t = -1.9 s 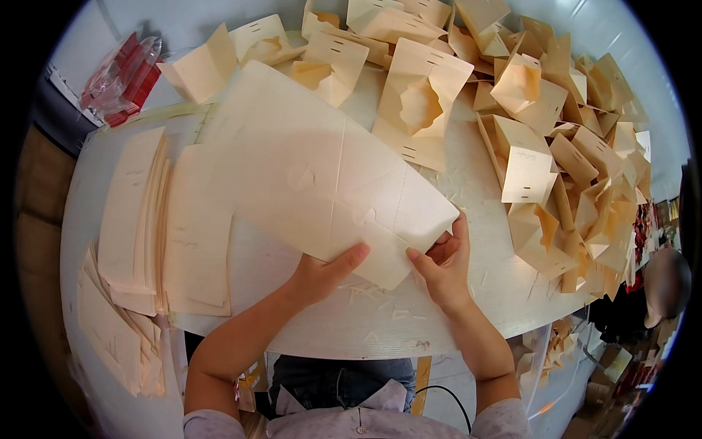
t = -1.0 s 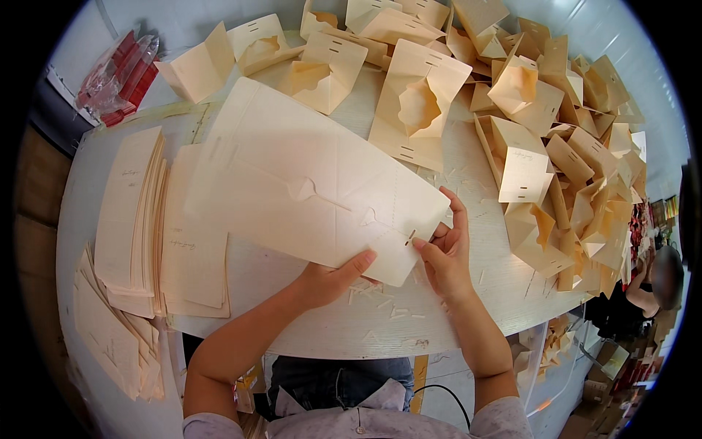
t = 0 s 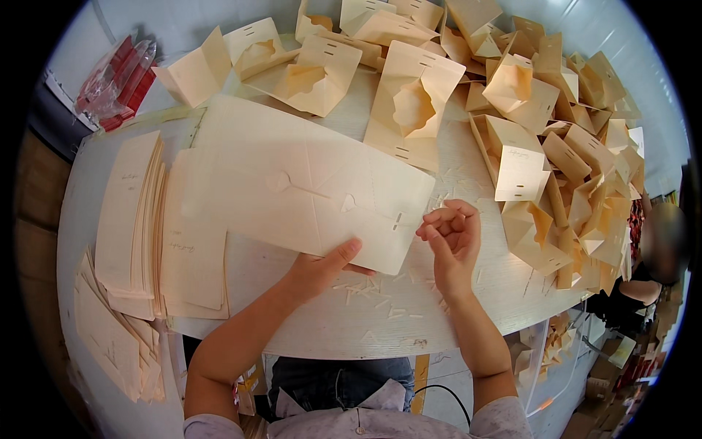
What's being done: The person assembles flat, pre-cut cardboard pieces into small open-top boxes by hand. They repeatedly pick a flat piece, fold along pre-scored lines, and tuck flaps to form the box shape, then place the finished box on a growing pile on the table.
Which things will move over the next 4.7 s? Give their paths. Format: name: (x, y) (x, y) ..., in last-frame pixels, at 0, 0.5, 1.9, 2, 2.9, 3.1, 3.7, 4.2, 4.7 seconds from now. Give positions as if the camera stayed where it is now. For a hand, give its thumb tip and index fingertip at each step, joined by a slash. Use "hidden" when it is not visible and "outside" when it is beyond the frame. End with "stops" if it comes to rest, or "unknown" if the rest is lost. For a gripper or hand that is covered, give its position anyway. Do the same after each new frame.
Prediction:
cream pre-cut cardboard box blank: (310, 189) (314, 192) (370, 221) (362, 212) (368, 229) (364, 211) (355, 315) (357, 262) (320, 270)
left hand: (357, 241)/(363, 224) (353, 247)/(371, 221) (363, 300)/(382, 271) (353, 282)/(368, 259) (344, 232)/(352, 209) (350, 242)/(356, 218) (248, 247)/(358, 196) (333, 244)/(336, 183) (272, 227)/(340, 230)
right hand: (422, 233)/(441, 201) (405, 241)/(415, 215) (374, 266)/(432, 195) (373, 264)/(436, 192) (408, 227)/(410, 170) (400, 236)/(406, 181) (402, 248)/(386, 213) (379, 234)/(395, 216) (318, 280)/(334, 268)

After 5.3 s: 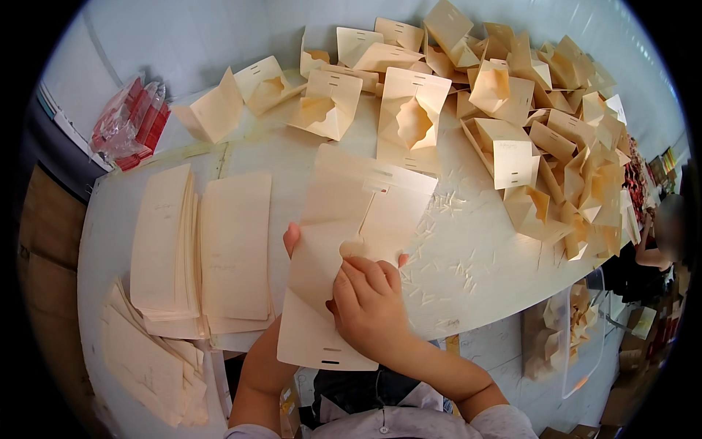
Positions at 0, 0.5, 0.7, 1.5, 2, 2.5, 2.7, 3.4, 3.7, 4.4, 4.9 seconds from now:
cream pre-cut cardboard box blank: (346, 258) (352, 264) (357, 267) (345, 258) (350, 259) (361, 268) (361, 268) (345, 254) (352, 258) (355, 249) (359, 250)
left hand: (278, 219)/(352, 194) (287, 234)/(358, 202) (295, 238)/(365, 207) (267, 230)/(344, 192) (277, 229)/(350, 197) (302, 239)/(364, 209) (307, 236)/(368, 213) (285, 214)/(351, 200) (300, 213)/(349, 193) (329, 187)/(382, 182) (339, 185)/(386, 191)
right hand: (333, 300)/(337, 272) (354, 306)/(354, 281) (358, 312)/(362, 292) (354, 291)/(360, 257) (359, 294)/(368, 255) (379, 280)/(371, 246) (383, 276)/(373, 245) (353, 304)/(352, 293) (354, 291)/(361, 273) (354, 274)/(360, 260) (349, 264)/(361, 256)

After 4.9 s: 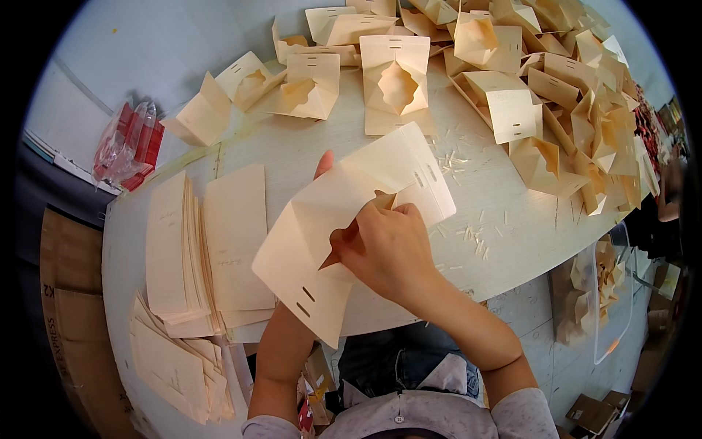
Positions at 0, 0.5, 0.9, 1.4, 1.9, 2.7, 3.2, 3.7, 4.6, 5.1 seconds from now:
cream pre-cut cardboard box blank: (351, 226) (370, 224) (383, 239) (380, 238) (364, 230) (360, 211) (373, 205) (372, 210) (357, 221) (360, 223)
left hand: (321, 162)/(372, 161) (314, 280)/(346, 169) (292, 292)/(356, 193) (284, 267)/(347, 187) (255, 242)/(323, 179) (268, 221)/(315, 162) (312, 241)/(333, 164) (316, 251)/(337, 163) (289, 231)/(335, 167) (304, 225)/(335, 168)
right hand: (342, 243)/(354, 232) (353, 296)/(345, 275) (353, 297)/(347, 278) (341, 293)/(335, 264) (334, 299)/(330, 273) (365, 283)/(358, 261) (395, 196)/(447, 121) (396, 195)/(434, 122) (386, 207)/(421, 131) (379, 211)/(405, 138)

